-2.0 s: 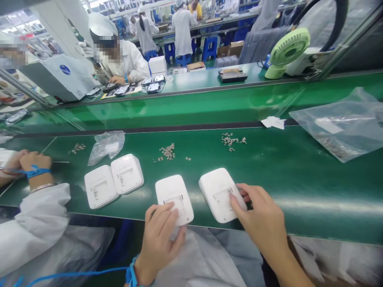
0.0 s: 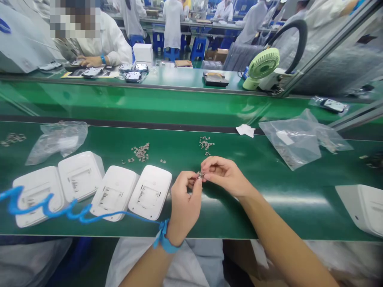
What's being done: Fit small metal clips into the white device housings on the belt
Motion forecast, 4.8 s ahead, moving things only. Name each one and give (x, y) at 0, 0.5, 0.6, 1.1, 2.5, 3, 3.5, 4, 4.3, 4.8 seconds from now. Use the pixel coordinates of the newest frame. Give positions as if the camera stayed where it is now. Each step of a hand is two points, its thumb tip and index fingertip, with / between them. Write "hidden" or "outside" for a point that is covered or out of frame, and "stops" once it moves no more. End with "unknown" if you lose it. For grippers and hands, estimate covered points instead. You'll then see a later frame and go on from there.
bunch of small metal clips: (200, 175) (199, 177) (200, 177) (200, 177) (200, 176) (200, 178) (204, 181) (210, 185) (210, 186) (213, 191)
left hand: (199, 178)/(200, 178) (198, 177)/(202, 179) (198, 177)/(201, 179) (200, 180)/(199, 176) (199, 178)/(197, 174) (199, 181)/(201, 180) (200, 182)/(204, 183) (207, 189)/(212, 192) (206, 190)/(211, 191) (208, 196)/(218, 195)
right hand: (205, 177)/(205, 172) (203, 180)/(196, 173) (204, 179)/(200, 176) (206, 179)/(205, 175) (205, 177)/(202, 173) (205, 179)/(204, 181) (208, 179)/(211, 184) (211, 183)/(212, 189) (215, 186)/(214, 190) (218, 191)/(218, 195)

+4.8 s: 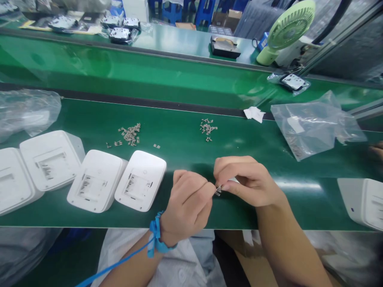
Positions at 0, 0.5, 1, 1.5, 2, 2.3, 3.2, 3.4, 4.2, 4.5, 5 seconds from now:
bunch of small metal clips: (218, 191) (218, 189) (219, 188) (218, 186) (212, 180) (203, 174) (208, 176) (209, 173) (206, 173) (208, 175) (209, 173)
left hand: (208, 191)/(221, 191) (206, 190)/(218, 189) (209, 189)/(221, 189) (211, 188)/(220, 191) (208, 184)/(213, 187) (198, 177)/(203, 179) (200, 176)/(202, 182) (201, 176)/(203, 181) (202, 180)/(206, 178) (203, 176)/(206, 176) (204, 176)/(210, 171)
right hand: (220, 186)/(221, 192) (220, 184)/(221, 190) (221, 183)/(219, 187) (221, 181)/(221, 188) (214, 177)/(216, 186) (207, 182)/(207, 185) (213, 174)/(216, 175) (215, 170)/(216, 166) (212, 188)/(209, 179) (209, 180)/(208, 174) (212, 173)/(216, 174)

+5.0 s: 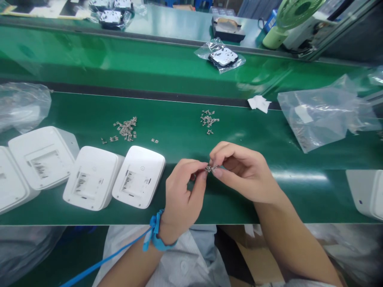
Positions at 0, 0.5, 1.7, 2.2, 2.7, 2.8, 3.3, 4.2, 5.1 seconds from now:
white device housing: (366, 194) (366, 194) (366, 194) (366, 194) (366, 194) (366, 194) (280, 186) (220, 204) (221, 200)
bunch of small metal clips: (210, 168) (209, 148) hidden (199, 154) stops
left hand: (204, 172)/(211, 167) (179, 172)/(200, 159) unknown
right hand: (213, 169)/(217, 170) (214, 152)/(210, 150) unknown

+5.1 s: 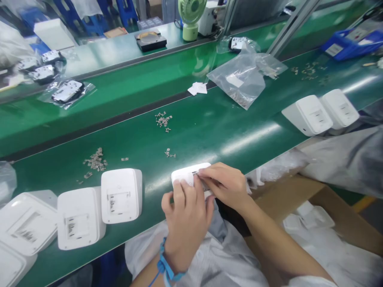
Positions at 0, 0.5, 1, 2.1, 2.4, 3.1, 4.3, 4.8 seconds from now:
white device housing: (193, 182) (193, 183) (195, 185) (151, 188) (156, 188) stops
bunch of small metal clips: (170, 152) (170, 152) (170, 152) (199, 163) (211, 182) (211, 182) (223, 172) (222, 167)
left hand: (207, 196)/(197, 176) (207, 198)/(198, 177) (208, 207)/(195, 185) (185, 186)/(178, 169) (203, 187)/(211, 183) (202, 187)/(207, 195) (220, 174)/(226, 176) (218, 168)/(218, 168)
right hand: (204, 174)/(199, 176) (205, 175)/(198, 174) (205, 172)/(196, 166) (201, 164)/(198, 165) (218, 183)/(215, 186) (223, 186)/(216, 189) (233, 177)/(229, 179) (227, 165)/(229, 164)

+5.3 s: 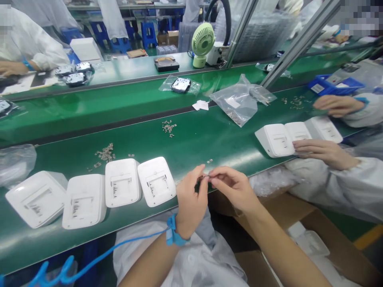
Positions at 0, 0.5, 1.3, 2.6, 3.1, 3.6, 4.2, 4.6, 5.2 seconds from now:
white device housing: (275, 140) (275, 140) (275, 140) (250, 153) (235, 173) (233, 173) (229, 174) (229, 175) (225, 180)
bunch of small metal clips: (206, 176) (208, 185) (201, 171) hidden hidden hidden hidden hidden hidden
left hand: (204, 178)/(205, 168) (203, 185)/(203, 184) (199, 176)/(202, 170) (230, 186)/(233, 176) (246, 200)/(238, 179) (247, 203)/(235, 182) (245, 204)/(235, 182) (245, 207)/(234, 183) (241, 210)/(230, 189)
right hand: (213, 178)/(211, 175) (216, 185)/(214, 186) (214, 187)/(211, 183) (252, 162)/(248, 162) (251, 170)/(244, 167) (242, 167)/(234, 167) (240, 170)/(236, 169) (242, 169)/(237, 162) (238, 182)/(237, 176)

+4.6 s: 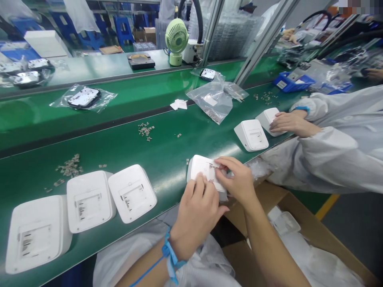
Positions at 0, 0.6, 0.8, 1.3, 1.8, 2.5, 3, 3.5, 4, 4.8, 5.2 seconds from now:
white device housing: (207, 177) (204, 183) (187, 191) (165, 182) (136, 189) (130, 187) stops
white device housing: (251, 135) (251, 135) (251, 135) (251, 135) (230, 144) (166, 192) (163, 190) (166, 186) (170, 183) (174, 188) (164, 181)
left hand: (225, 208)/(213, 185) (221, 211)/(209, 191) (205, 214)/(192, 197) (163, 195)/(164, 183) (124, 205)/(134, 195) (187, 201)/(181, 182) (195, 211)/(181, 183) (197, 201)/(185, 180) (199, 195)/(185, 177) (192, 202)/(183, 184) (193, 191)/(181, 172)
right hand: (220, 168)/(215, 162) (217, 182)/(215, 176) (202, 189)/(201, 186) (187, 161)/(187, 164) (236, 141)/(234, 139) (193, 175)/(184, 173) (188, 175)/(181, 179) (188, 175)/(183, 179) (190, 177)/(183, 181) (190, 172)/(185, 170) (187, 163)/(183, 158)

